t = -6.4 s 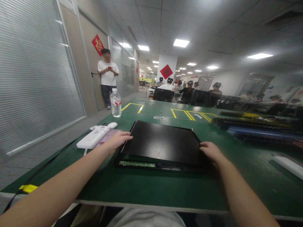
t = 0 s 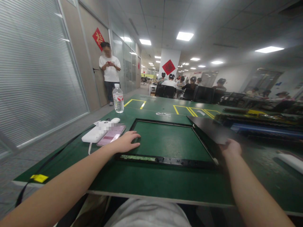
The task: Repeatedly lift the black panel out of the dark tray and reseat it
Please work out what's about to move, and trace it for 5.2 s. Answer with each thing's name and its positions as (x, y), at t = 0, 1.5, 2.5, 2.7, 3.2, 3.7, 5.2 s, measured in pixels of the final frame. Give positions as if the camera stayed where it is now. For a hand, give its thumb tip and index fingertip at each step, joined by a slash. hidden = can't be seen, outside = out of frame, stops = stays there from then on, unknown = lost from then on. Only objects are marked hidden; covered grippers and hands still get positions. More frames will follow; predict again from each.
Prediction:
flat black display panel: hidden (186, 122) (173, 128) (170, 125) (171, 122) (168, 130) (169, 132)
left hand: (141, 145)/(141, 138) (128, 117)/(135, 120) (138, 127)/(139, 124) (137, 126)/(138, 121) (138, 128)/(135, 119) (137, 134)/(136, 124) (139, 137)/(137, 125)

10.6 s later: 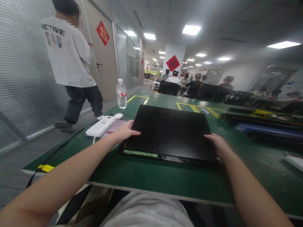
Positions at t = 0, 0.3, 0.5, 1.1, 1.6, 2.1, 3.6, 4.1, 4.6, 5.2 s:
left hand: (141, 134)/(140, 123) (141, 134)/(140, 124) (142, 133)/(140, 121) (142, 133)/(140, 122) (142, 134)/(139, 124) (142, 134)/(139, 124) (142, 136)/(141, 130) stops

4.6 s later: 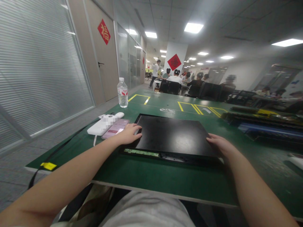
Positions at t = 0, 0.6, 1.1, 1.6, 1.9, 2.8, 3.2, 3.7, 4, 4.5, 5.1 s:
flat black display panel: (173, 134) (173, 135) (173, 135) (173, 134) (173, 134) (177, 130) (184, 127) (171, 123) (168, 124) (167, 127) (170, 131)
left hand: (141, 134)/(142, 129) (141, 134)/(142, 129) (141, 134)/(143, 129) (142, 134)/(144, 130) (142, 134)/(145, 130) (141, 133)/(144, 129) (143, 131)/(143, 123) (136, 120)/(132, 111) (135, 119)/(130, 110) (136, 121)/(132, 113) (140, 125)/(137, 116)

